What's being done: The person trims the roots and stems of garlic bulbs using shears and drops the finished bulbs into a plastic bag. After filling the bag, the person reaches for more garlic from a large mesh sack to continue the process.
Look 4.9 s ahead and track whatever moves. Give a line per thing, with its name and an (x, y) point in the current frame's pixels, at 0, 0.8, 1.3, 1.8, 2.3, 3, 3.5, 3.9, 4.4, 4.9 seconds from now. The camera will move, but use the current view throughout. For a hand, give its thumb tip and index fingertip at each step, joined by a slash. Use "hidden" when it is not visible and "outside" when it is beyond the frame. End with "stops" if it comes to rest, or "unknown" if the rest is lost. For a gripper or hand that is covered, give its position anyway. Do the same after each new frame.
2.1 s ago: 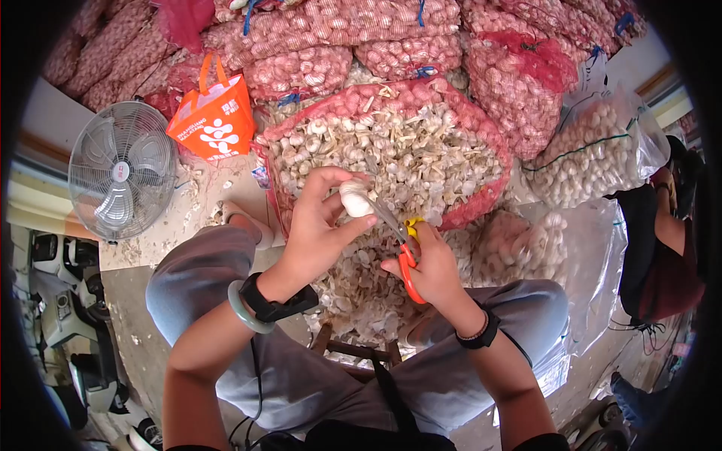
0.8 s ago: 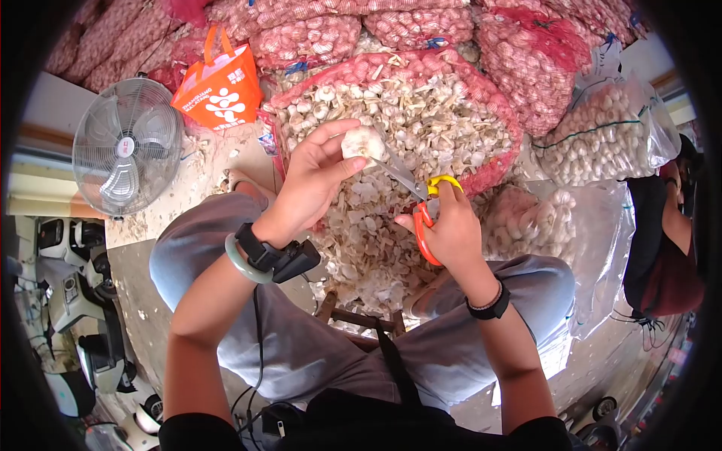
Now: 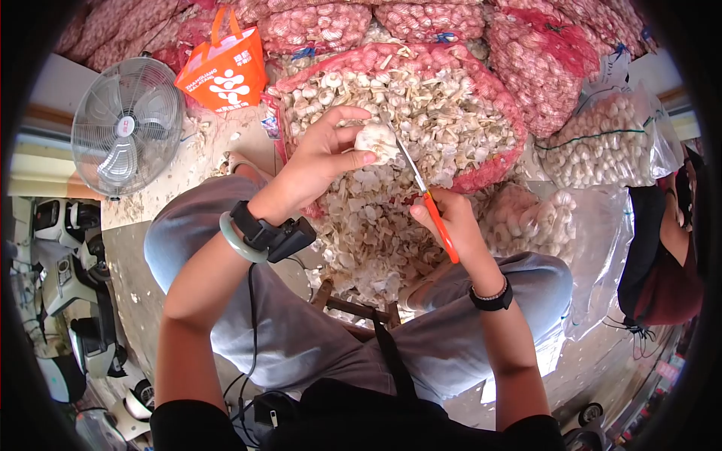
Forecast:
white garlic bulb: (376, 143) (402, 199) (410, 202) (386, 155) (376, 139) (378, 140) (377, 144) (365, 148) (366, 149) (371, 150)
orange and yellow handled shears: (424, 191) (451, 203) (475, 170) (435, 181) (427, 192) (425, 191) (442, 177) (431, 182) (421, 189) (418, 197)
left hand: (370, 153)/(376, 119) (402, 204)/(406, 184) (402, 210)/(414, 181) (383, 172)/(384, 139) (372, 155)/(370, 123) (369, 152)/(363, 112) (359, 136)/(372, 120) (344, 120)/(368, 118) (355, 134)/(364, 129) (371, 157)/(373, 131)
right hand: (405, 211)/(428, 213) (418, 202)/(431, 193) (447, 175)/(457, 169) (403, 218)/(443, 177) (409, 228)/(432, 202) (428, 200)/(432, 225) (412, 208)/(441, 190) (402, 219)/(444, 175) (402, 219)/(434, 191) (403, 217)/(430, 217)

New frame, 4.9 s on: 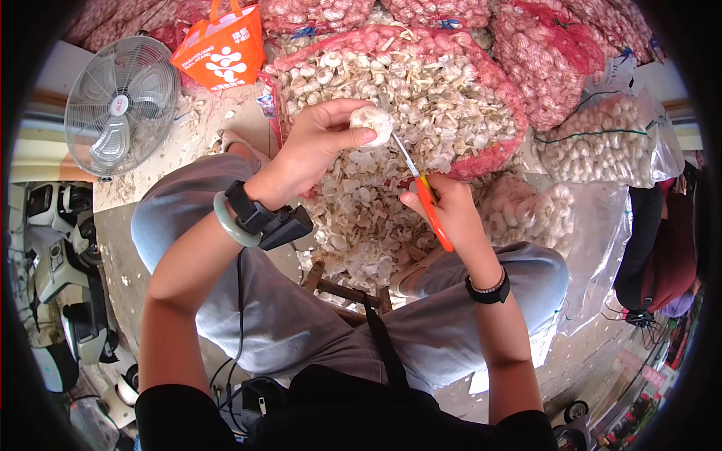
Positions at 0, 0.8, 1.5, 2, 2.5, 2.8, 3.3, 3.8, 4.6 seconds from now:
orange and yellow handled shears: (417, 178) (418, 171) (422, 166) (419, 173) (416, 174) (416, 175) (436, 162) (422, 173) (419, 173)
left hand: (370, 133)/(373, 108) (367, 135)/(366, 107) (367, 135)/(360, 99) (362, 147)/(366, 111) (357, 141)/(358, 107) (364, 146)/(369, 116) (364, 135)/(371, 104) (350, 134)/(362, 105) (369, 153)/(382, 108)
right hand: (401, 197)/(429, 199) (400, 202)/(430, 178) (396, 203)/(439, 157) (403, 198)/(430, 175) (403, 193)/(427, 197) (401, 191)/(426, 193) (403, 195)/(442, 162) (404, 209)/(432, 172) (400, 201)/(438, 169)

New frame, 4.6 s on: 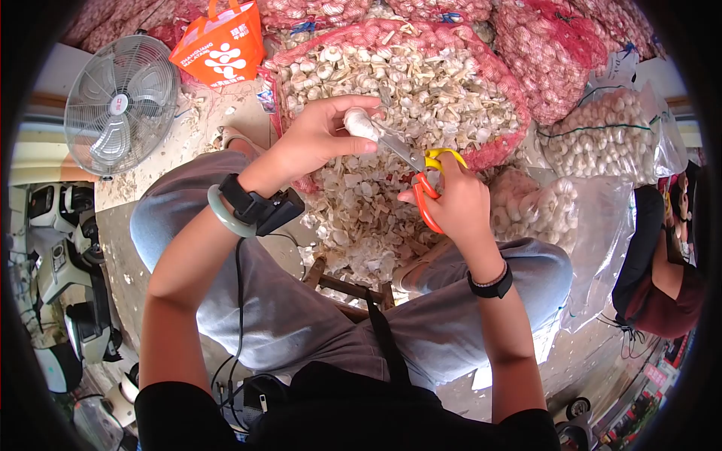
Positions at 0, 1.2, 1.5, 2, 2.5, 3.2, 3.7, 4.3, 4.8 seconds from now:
white garlic bulb: (361, 124) (369, 119) (371, 116) (368, 115) (366, 117) (359, 110) (372, 119) (378, 124) (375, 112)
orange and yellow handled shears: (420, 167) (418, 164) (412, 171) (427, 161) (417, 164) (422, 163) (419, 165) (434, 158) (424, 163)
left hand: (368, 146)/(381, 100) (378, 146)/(371, 94) (379, 142)/(367, 96) (379, 137)/(367, 96) (350, 100)/(371, 103) (337, 91)/(376, 107) (357, 97)/(389, 110) (369, 108)/(388, 106) (363, 111)/(377, 96)
right hand: (401, 195)/(440, 163) (393, 197)/(431, 167) (392, 193)/(420, 189) (395, 191)/(423, 179) (386, 205)/(431, 159) (392, 200)/(436, 152) (392, 202)/(434, 162) (401, 187)/(432, 168) (400, 191)/(437, 163)

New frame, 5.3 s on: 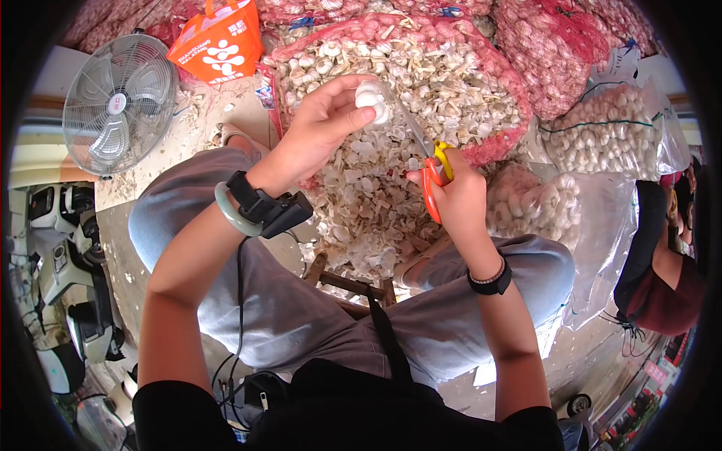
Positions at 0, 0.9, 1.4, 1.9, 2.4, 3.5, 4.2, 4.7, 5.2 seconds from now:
white garlic bulb: (373, 104) (370, 111) (361, 96) (356, 102) (363, 110) (369, 111) (391, 155) (392, 165) (400, 179)
orange and yellow handled shears: (431, 156) (422, 159) (430, 154) (425, 154) (421, 159) (417, 167) (453, 156) (455, 162) (463, 149)
left hand: (371, 111)/(376, 82) (371, 130)/(374, 88) (335, 81)/(366, 86) (331, 77)/(374, 98) (345, 83)/(377, 114) (351, 95)/(382, 113) (395, 151)/(395, 156) (396, 168)/(397, 169) (397, 182)/(404, 182)
right hand: (407, 174)/(441, 155) (400, 181)/(436, 153) (407, 173)/(437, 152) (399, 188)/(445, 150) (399, 188)/(437, 156) (398, 191)/(423, 186) (407, 174)/(437, 159) (411, 173)/(431, 164) (421, 166)/(438, 156)

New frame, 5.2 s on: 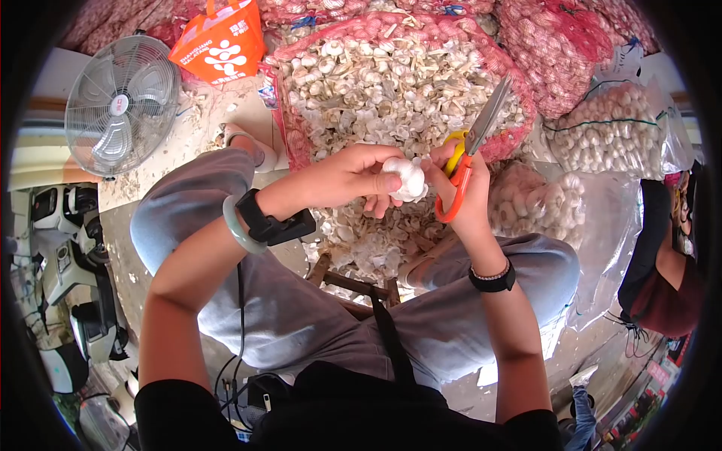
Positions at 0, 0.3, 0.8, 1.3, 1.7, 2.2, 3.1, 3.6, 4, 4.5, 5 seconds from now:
white garlic bulb: (404, 179) (398, 165) (387, 177) (364, 136) (352, 132) (348, 132) (351, 133) (352, 131) (362, 135) (435, 195) (377, 138)
orange and yellow handled shears: (468, 149) (460, 159) (458, 164) (420, 162) (416, 161) (415, 164) (416, 164) (428, 155) (425, 161) (430, 153) (423, 171)
left hand: (401, 183)/(408, 182) (401, 170)/(407, 171) (395, 184)/(409, 175) (348, 101)/(381, 118) (342, 103)/(363, 101) (342, 107)/(359, 101) (343, 107)/(359, 106) (344, 103)/(356, 102) (347, 97)/(368, 108) (429, 162)/(442, 165) (366, 116)/(372, 116)
right hand: (426, 166)/(443, 156) (411, 182)/(432, 164) (415, 177)/(430, 163) (394, 200)/(435, 152) (403, 189)/(443, 152) (399, 195)/(431, 158) (404, 186)/(438, 159) (414, 178)/(447, 161) (418, 184)/(450, 170) (411, 178)/(442, 161) (406, 211)/(439, 168)

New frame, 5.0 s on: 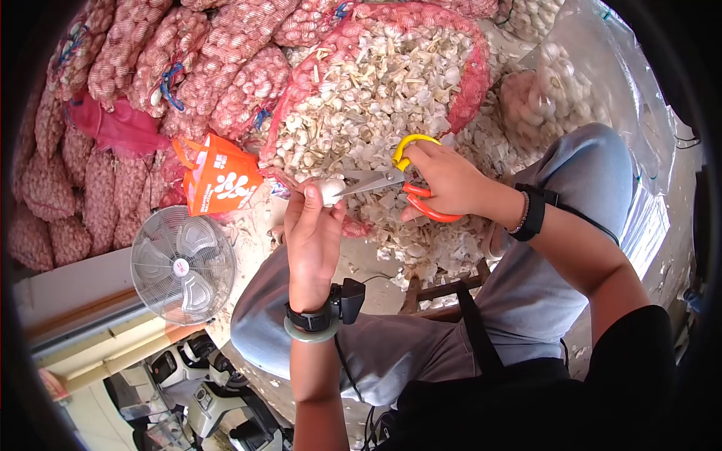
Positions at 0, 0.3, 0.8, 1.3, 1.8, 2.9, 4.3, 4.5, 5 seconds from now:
white garlic bulb: (327, 192) (332, 194) (323, 205) (465, 198) (665, 82) hidden hidden hidden hidden
orange and yellow handled shears: (395, 177) (396, 182) (390, 197) (417, 186) hidden (448, 176) (456, 181) (455, 179) (454, 185)
left hand: (303, 188)/(315, 179) (312, 190)/(318, 175) (323, 210)/(311, 183) (474, 233)/(453, 167) unknown
right hand: (405, 219)/(407, 162) (407, 217)/(410, 174) (406, 213)/(415, 193) (425, 188)/(432, 181) (443, 193)/(444, 186) (433, 212)/(428, 204) (428, 213)/(430, 208) (419, 209)/(420, 207) (415, 209)/(415, 211)

